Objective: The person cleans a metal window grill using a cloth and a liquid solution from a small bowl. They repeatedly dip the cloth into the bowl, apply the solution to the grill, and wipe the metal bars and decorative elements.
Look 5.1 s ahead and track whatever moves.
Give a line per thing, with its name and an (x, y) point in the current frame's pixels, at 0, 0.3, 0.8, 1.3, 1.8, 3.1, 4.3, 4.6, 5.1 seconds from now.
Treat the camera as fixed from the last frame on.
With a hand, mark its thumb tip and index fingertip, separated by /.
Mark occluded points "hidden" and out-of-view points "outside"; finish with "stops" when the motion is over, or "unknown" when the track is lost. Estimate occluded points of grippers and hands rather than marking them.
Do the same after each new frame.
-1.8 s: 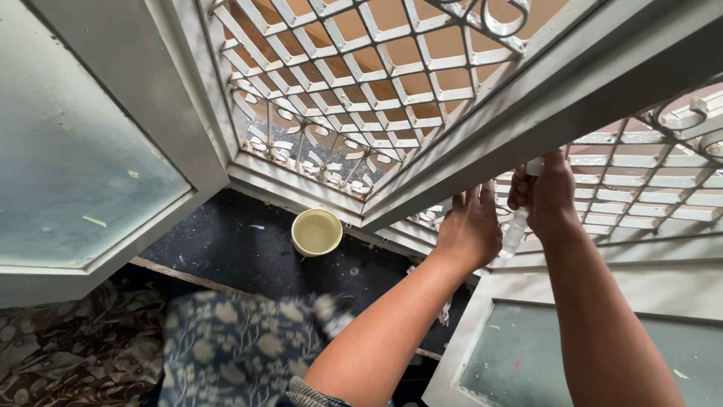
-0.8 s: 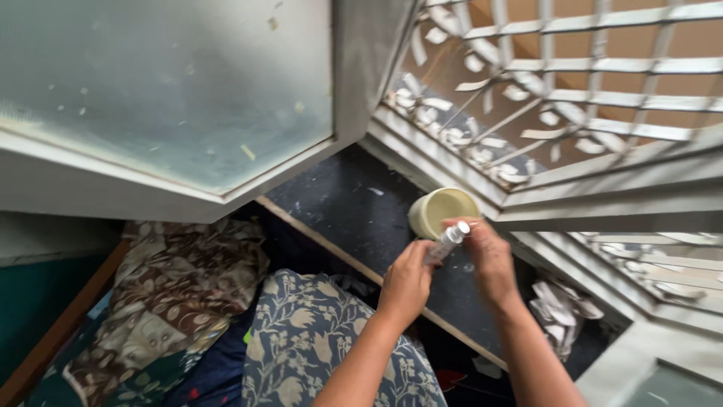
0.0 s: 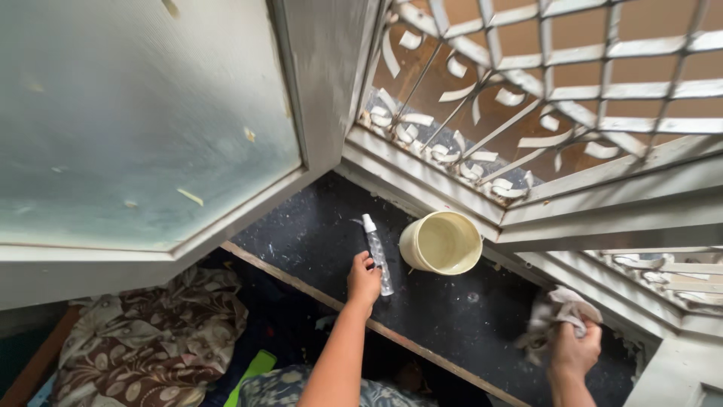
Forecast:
small clear spray bottle: (377, 257) (403, 263) (403, 263) hidden hidden hidden hidden hidden hidden
grey-white cleaning cloth: (558, 320) (537, 302) (649, 311) hidden hidden hidden outside outside outside
left hand: (379, 268)/(368, 253) (414, 282)/(412, 271) unknown
right hand: (565, 317)/(576, 318) (628, 349)/(629, 329) outside unknown

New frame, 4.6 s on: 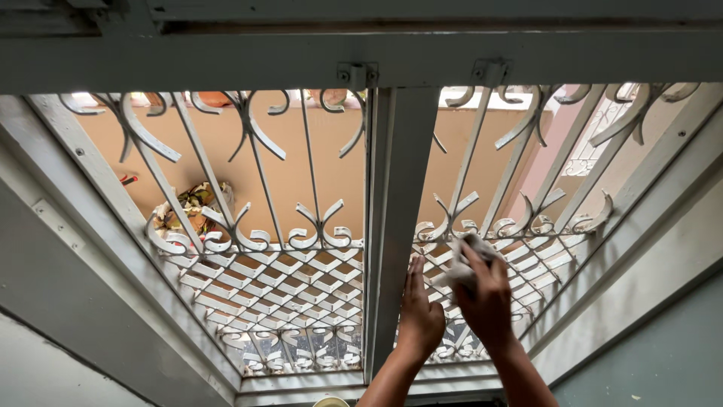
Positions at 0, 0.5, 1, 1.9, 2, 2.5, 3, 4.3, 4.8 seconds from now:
grey-white cleaning cloth: (467, 262) (475, 278) (457, 283) (480, 301) (483, 307) (521, 335) (528, 285) (488, 323) (493, 314)
left hand: (429, 302)/(418, 258) (429, 320)/(416, 276) (431, 329)/(427, 286) (433, 328)/(429, 298) (432, 326)/(429, 300) (429, 327)/(432, 315) (434, 330)/(436, 326) (444, 327)/(437, 315) (442, 331)/(439, 320)
right hand: (454, 278)/(467, 248) (470, 287)/(479, 258) (465, 288)/(453, 263) (477, 310)/(481, 278) (488, 319)/(482, 274) (528, 334)/(551, 290) (526, 281)/(531, 279) (489, 325)/(493, 302) (491, 302)/(496, 302)

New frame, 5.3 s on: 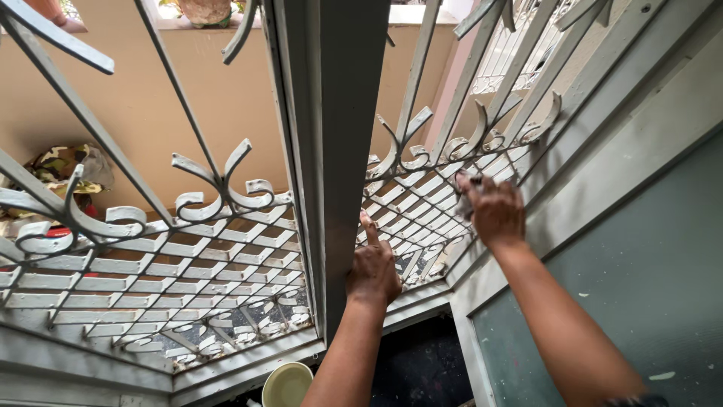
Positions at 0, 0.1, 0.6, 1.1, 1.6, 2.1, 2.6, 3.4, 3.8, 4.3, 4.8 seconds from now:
small clear spray bottle: outside outside outside outside outside outside hidden (478, 180) (442, 204) (408, 215) (412, 209)
grey-white cleaning cloth: (471, 197) (470, 192) (469, 205) (379, 390) (371, 383) stops
left hand: (377, 262)/(370, 257) (381, 263)/(371, 256) (389, 264)/(386, 260) outside outside outside outside (382, 207)/(374, 173) (395, 226)/(391, 199) (400, 233)/(393, 205) (408, 243)/(394, 215)
right hand: (476, 203)/(462, 178) (468, 193)/(462, 174) (470, 213)/(468, 175) (374, 397)/(375, 364) outside outside (424, 387)/(414, 332) (442, 148)/(443, 119) (415, 172)/(414, 146) (383, 182)/(385, 160) (384, 182)/(387, 157)

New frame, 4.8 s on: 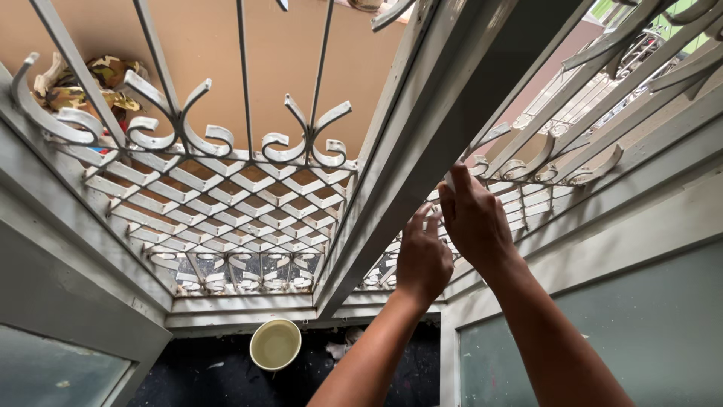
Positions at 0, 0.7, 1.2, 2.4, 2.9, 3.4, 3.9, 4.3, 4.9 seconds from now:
small clear spray bottle: (465, 213) (491, 217) (472, 234) (462, 230) (458, 253) (427, 262) (481, 243) (502, 242) (510, 240)
left hand: (439, 242)/(435, 216) (442, 223)/(424, 204) (441, 245)/(416, 215) (433, 253)/(415, 225) (454, 277)/(451, 270) (419, 284)/(413, 281) (463, 266)/(459, 262) (483, 262)/(480, 259) (486, 264)/(487, 252)
right hand: (443, 185)/(453, 167) (477, 181)/(482, 159) (461, 192)/(466, 177) (440, 204)/(448, 185) (463, 207)/(444, 210) (437, 217)/(426, 245) (495, 195)/(478, 225) (508, 195)/(494, 218) (514, 194)/(500, 216)

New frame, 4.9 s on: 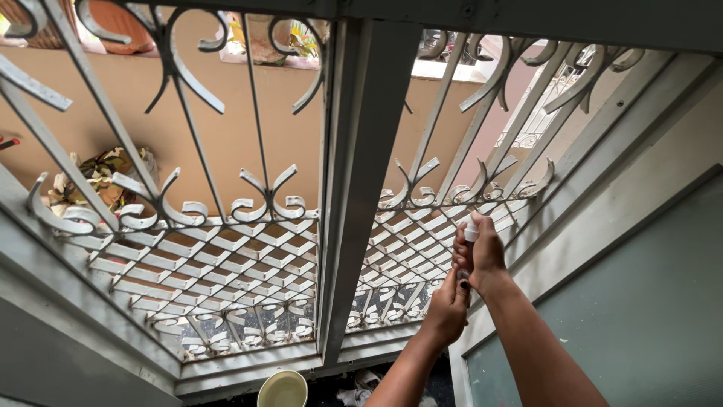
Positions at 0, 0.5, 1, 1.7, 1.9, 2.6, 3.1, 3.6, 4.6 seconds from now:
small clear spray bottle: (468, 258) (475, 243) (484, 241) (502, 229) (509, 219) (494, 236) (477, 244) (474, 224) (488, 241)
left hand: (466, 281)/(467, 270) (448, 244)/(448, 221) (435, 237)/(442, 203) (441, 240)/(447, 202) (441, 241)/(447, 202) (438, 243)/(449, 203) (442, 236)/(441, 221) (443, 245)/(441, 231) (481, 284)/(477, 278)
right hand: (474, 214)/(466, 235) (475, 188)/(471, 214) (478, 185)/(473, 211) (489, 189)/(491, 215) (498, 181)/(497, 213) (492, 189)/(486, 213) (474, 193)/(470, 214) (457, 187)/(464, 215) (505, 199)/(490, 219)

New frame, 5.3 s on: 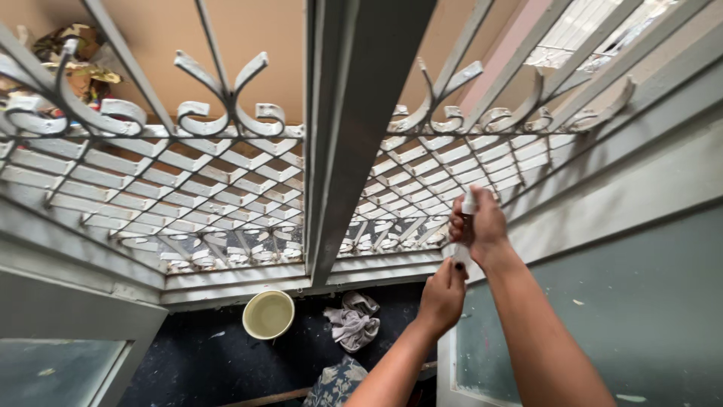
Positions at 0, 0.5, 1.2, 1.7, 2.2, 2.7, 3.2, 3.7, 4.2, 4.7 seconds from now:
small clear spray bottle: (463, 234) (461, 227) (438, 232) (422, 248) (427, 242) (445, 248) (389, 269) (337, 326) (341, 341) (324, 354)
left hand: (463, 259)/(465, 270) (450, 262)/(447, 263) (423, 260)/(426, 269) (415, 280)/(416, 289) (404, 242)/(394, 214) (397, 260)/(386, 232) (387, 292)/(376, 273) (341, 354)/(325, 357) (336, 405)/(314, 381) (313, 393)/(293, 355)
right hand: (475, 185)/(463, 201) (484, 186)/(466, 218) (458, 191)/(444, 213) (433, 209)/(423, 233) (403, 212)/(402, 221) (403, 219)/(413, 232) (404, 243)/(387, 256) (340, 301)/(345, 313) (358, 303)/(342, 292) (339, 358)/(332, 335)

